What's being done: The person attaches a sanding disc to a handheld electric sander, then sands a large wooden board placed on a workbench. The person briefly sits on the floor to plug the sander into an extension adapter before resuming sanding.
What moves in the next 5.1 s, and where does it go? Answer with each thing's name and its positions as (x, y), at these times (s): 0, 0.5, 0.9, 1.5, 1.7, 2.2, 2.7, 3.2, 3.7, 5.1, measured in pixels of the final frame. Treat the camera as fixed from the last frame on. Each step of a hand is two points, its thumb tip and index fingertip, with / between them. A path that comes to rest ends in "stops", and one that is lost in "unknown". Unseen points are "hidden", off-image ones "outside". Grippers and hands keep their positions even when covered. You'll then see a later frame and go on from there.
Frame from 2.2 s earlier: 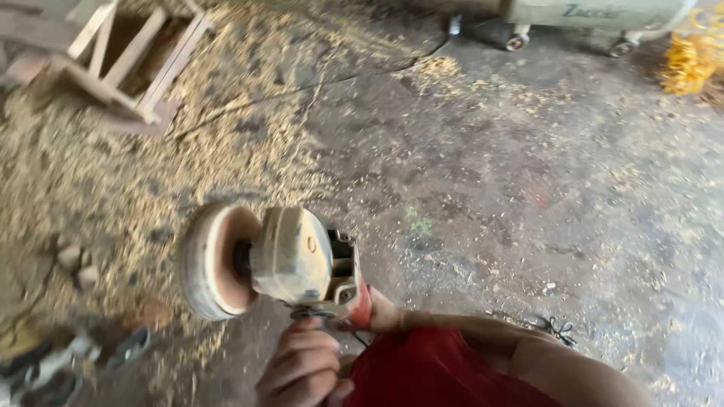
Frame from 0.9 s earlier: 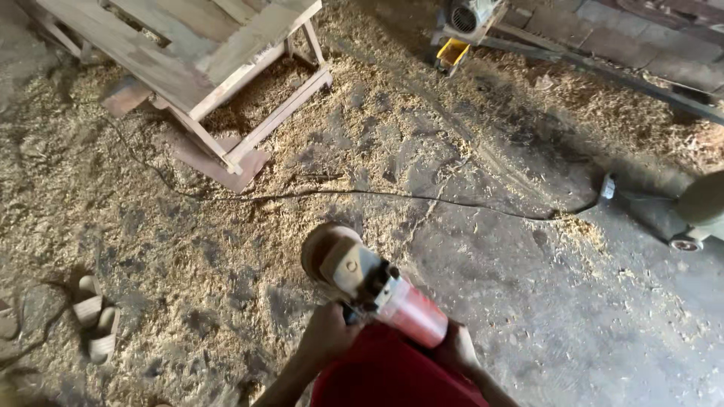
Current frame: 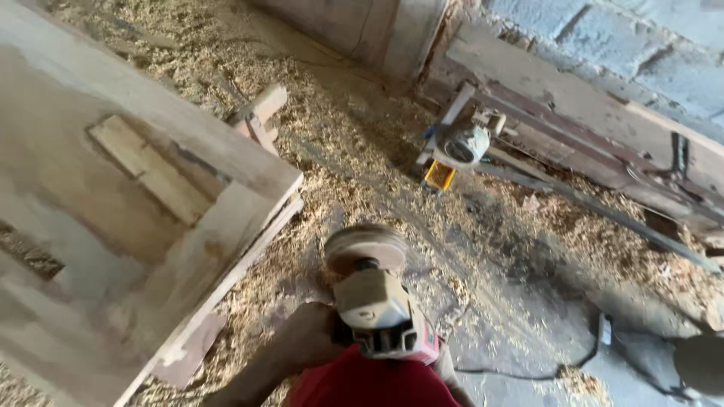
red electric sander with round sanding disc: (379, 311) (396, 139) (352, 43) outside outside outside outside outside outside outside
left hand: (347, 337)/(337, 335) (382, 119)/(375, 120) (341, 19)/(332, 23) outside outside outside outside outside outside outside
right hand: (387, 368)/(393, 349) (407, 183)/(407, 176) (373, 95)/(372, 90) outside outside outside outside outside outside outside

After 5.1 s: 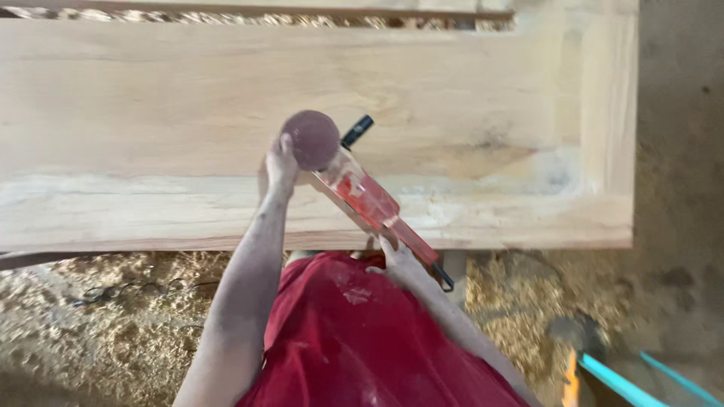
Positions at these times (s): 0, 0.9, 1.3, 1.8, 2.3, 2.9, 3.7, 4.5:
red electric sander with round sanding disc: (353, 190) (325, 160) (316, 167) (329, 164) (329, 165) (317, 149) stops
left hand: (288, 136)/(289, 135) (301, 137)/(310, 139) (295, 116)/(297, 117) (297, 120)/(291, 120) (305, 142)/(304, 137) (256, 77)/(270, 100) (264, 74)/(265, 89) (266, 75)/(270, 94)
right hand: (371, 273)/(384, 235) (293, 155)/(293, 106) (292, 153)/(297, 103) (307, 162)/(315, 124) (285, 107)/(300, 69) (281, 65)/(310, 81) (315, 69)/(336, 84) (300, 70)/(321, 90)

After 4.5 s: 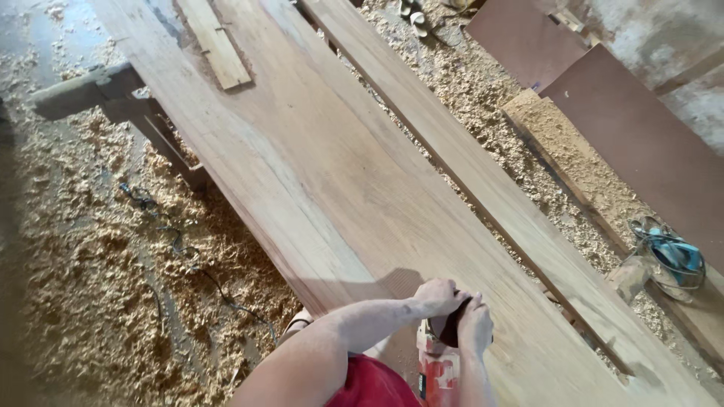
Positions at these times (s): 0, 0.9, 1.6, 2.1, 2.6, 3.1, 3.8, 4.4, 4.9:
red electric sander with round sanding disc: (440, 355) (441, 354) (439, 351) (440, 353) (438, 348) (437, 363) (441, 373) (441, 363) (445, 368)
left hand: (471, 293)/(452, 294) (473, 287)/(453, 291) (462, 284)/(447, 288) (467, 287)/(451, 290) (462, 295)/(444, 295) (468, 303)/(444, 293) (451, 302)/(437, 306) (454, 314)/(438, 303) (440, 288)/(433, 301)
right hand: (477, 295)/(471, 312) (477, 289)/(467, 308) (466, 286)/(471, 302) (470, 290)/(471, 307) (471, 289)/(469, 307) (468, 298)/(464, 305) (478, 325)/(478, 334) (469, 293)/(471, 313) (474, 327)/(517, 328)

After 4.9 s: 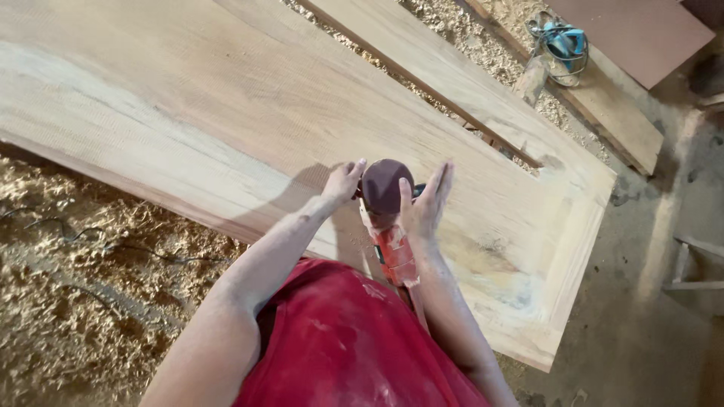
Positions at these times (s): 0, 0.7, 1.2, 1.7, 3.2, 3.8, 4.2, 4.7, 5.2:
red electric sander with round sanding disc: (389, 228) (380, 217) (373, 218) stops
left hand: (363, 159)/(362, 173) (376, 152)/(365, 159) (366, 159)/(367, 177) (373, 148)/(367, 153) (372, 166)/(361, 155) (366, 179)/(357, 176) (369, 153)/(358, 154) (366, 179)/(354, 171) (365, 166)/(355, 160)
right hand: (403, 184)/(441, 169) (347, 210)/(387, 171) (347, 205)/(387, 161) (352, 197)/(391, 164) (329, 219)/(370, 170) (349, 203)/(390, 165) (362, 186)/(390, 166) (349, 203)/(376, 171) (353, 197)/(384, 160)

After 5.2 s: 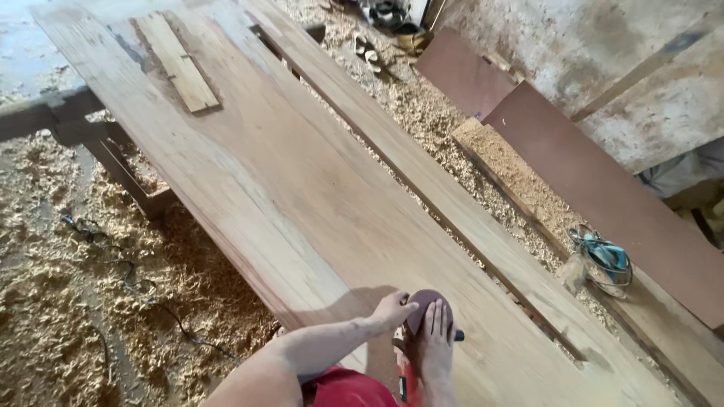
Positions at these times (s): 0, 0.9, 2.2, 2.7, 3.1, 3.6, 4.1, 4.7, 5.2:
left hand: (423, 300)/(414, 293) (421, 308)/(413, 300) (422, 286)/(414, 286) (418, 301)/(415, 308) (417, 277)/(415, 296) (414, 294)/(415, 306) (426, 302)/(415, 300) (423, 294)/(413, 282) (418, 309)/(411, 291)
right hand: (403, 327)/(438, 301) (393, 336)/(436, 305) (397, 325)/(446, 300) (386, 337)/(421, 306) (391, 318)/(433, 293) (382, 331)/(417, 295) (394, 339)/(434, 301) (402, 320)/(442, 301) (391, 334)/(434, 307)

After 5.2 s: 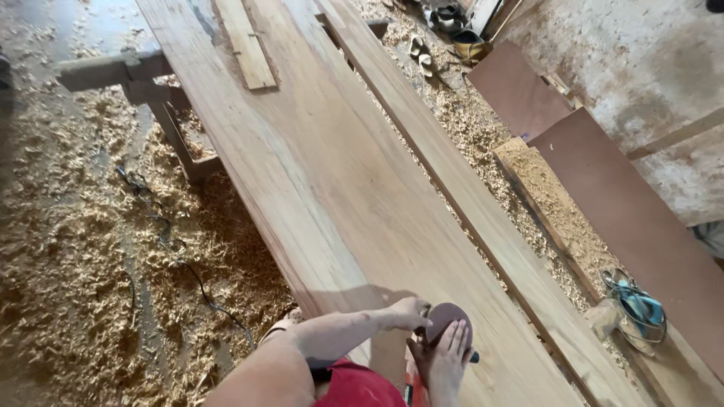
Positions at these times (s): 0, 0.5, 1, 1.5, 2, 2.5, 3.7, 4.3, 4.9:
red electric sander with round sanding disc: (428, 358) (431, 363) (430, 375) (436, 373) (438, 368) (433, 376) (440, 372) (430, 356) (424, 359)
left hand: (441, 323)/(436, 303) (445, 323)/(441, 312) (417, 302)/(415, 292) (421, 323)/(422, 318) (439, 322)/(435, 307) (430, 330)/(428, 311) (428, 335)/(427, 336) (429, 335)/(428, 329) (387, 317)/(385, 322)
right hand: (408, 341)/(457, 323) (407, 351)/(447, 321) (427, 347)/(464, 339) (420, 357)/(453, 329) (423, 347)/(474, 330) (411, 367)/(458, 345) (468, 309)/(505, 302) (458, 290)/(486, 293) (455, 300)/(471, 308)

